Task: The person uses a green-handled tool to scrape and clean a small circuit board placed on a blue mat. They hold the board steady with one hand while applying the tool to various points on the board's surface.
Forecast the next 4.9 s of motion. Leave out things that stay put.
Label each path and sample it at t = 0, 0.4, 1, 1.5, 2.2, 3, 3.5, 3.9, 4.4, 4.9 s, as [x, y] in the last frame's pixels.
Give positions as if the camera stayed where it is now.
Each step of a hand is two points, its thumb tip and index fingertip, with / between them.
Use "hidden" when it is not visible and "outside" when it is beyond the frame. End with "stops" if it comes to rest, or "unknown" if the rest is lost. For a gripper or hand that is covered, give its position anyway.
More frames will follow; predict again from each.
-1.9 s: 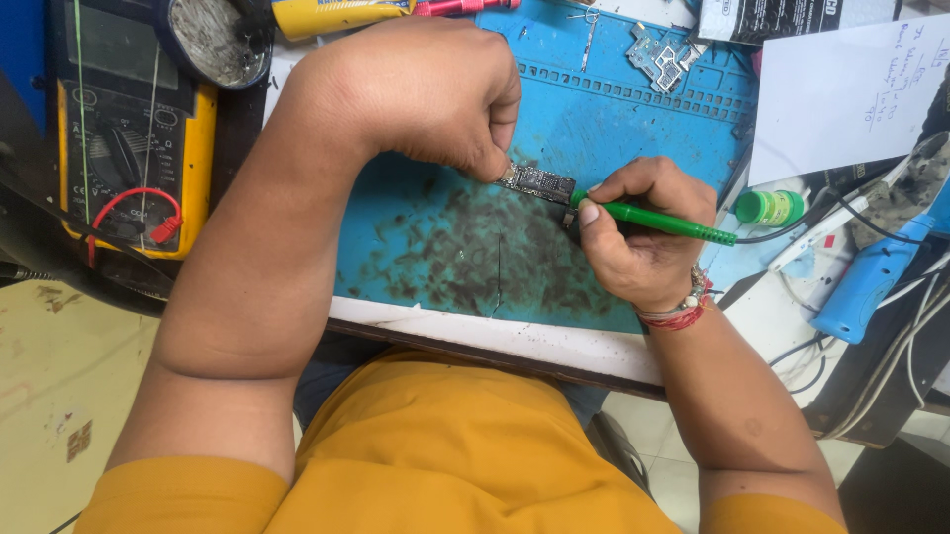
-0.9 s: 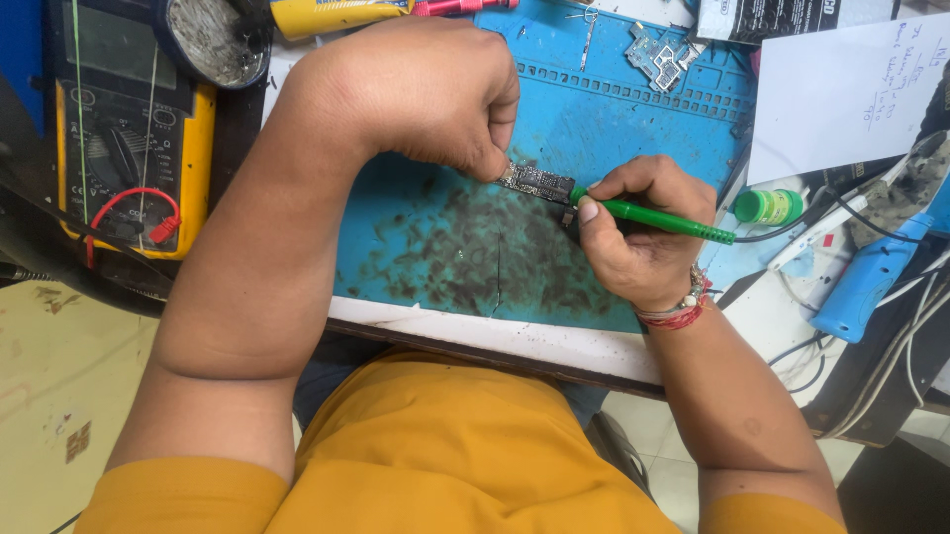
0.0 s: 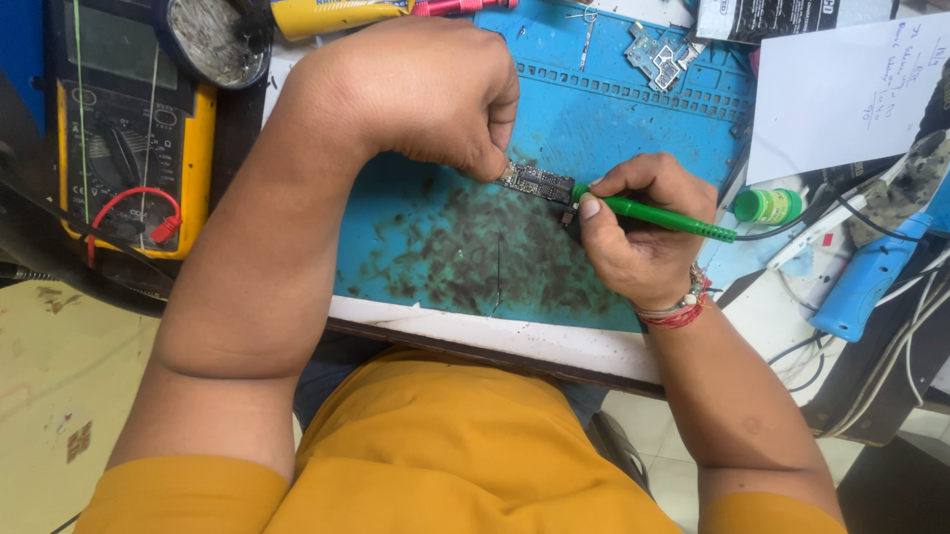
green-handled soldering iron: [637, 211] [638, 209] [636, 210] [715, 175] [686, 207] [650, 213] stops
small dark circuit board: [537, 182] [538, 183] [538, 184] [528, 160] [530, 169] [530, 180] stops
left hand: [486, 170]/[483, 151] [485, 169]/[484, 149] [487, 170]/[484, 153] [494, 180]/[488, 174] [500, 181]/[503, 144] [499, 177]/[493, 148] [492, 182]/[505, 149] stops
right hand: [592, 192]/[607, 191] [592, 191]/[607, 191] [593, 191]/[607, 190] [691, 151]/[701, 154] [650, 188]/[663, 190] [610, 197]/[623, 196] stops

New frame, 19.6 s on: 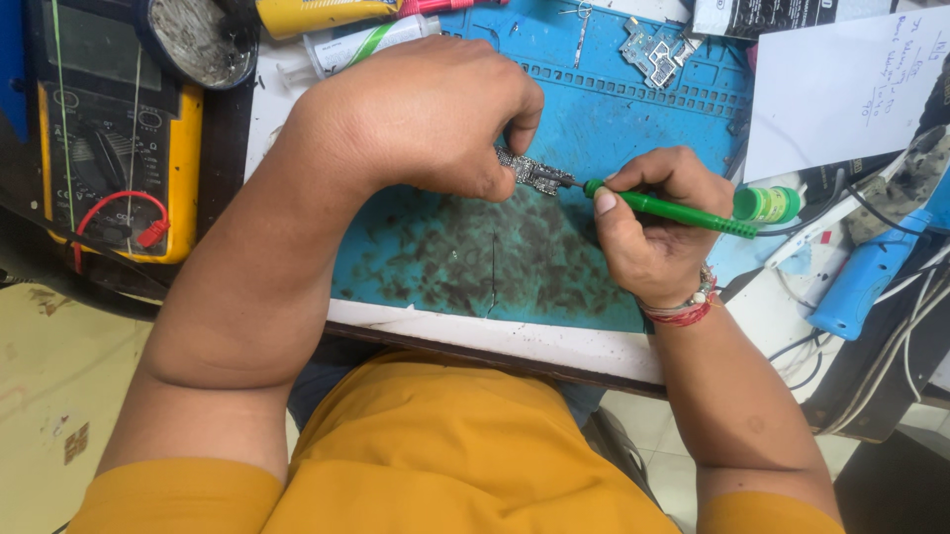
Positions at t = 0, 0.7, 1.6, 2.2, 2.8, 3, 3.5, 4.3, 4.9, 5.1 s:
green-handled soldering iron: [650, 203] [649, 206] [666, 205] [673, 206] [674, 212] [673, 210] [683, 198] [609, 172] [547, 189] [551, 179]
small dark circuit board: [528, 172] [529, 173] [531, 172] [533, 173] [534, 170] [533, 170] [535, 170] [516, 173] [483, 204] [484, 192]
left hand: [493, 178]/[505, 143] [493, 179]/[505, 143] [496, 182]/[508, 141] [497, 184]/[509, 143] [500, 181]/[509, 142] [499, 181]/[508, 141] [500, 180]/[509, 141] [489, 188]/[486, 153] [505, 261]/[480, 236] [496, 250]/[490, 230]
right hand: [609, 186]/[623, 188] [608, 187]/[622, 189] [627, 183]/[642, 186] [640, 180]/[646, 181] [643, 188]/[647, 191] [641, 187]/[647, 190] [648, 173]/[658, 178] [566, 177]/[577, 132] [508, 199]/[524, 140] [513, 180]/[521, 134]

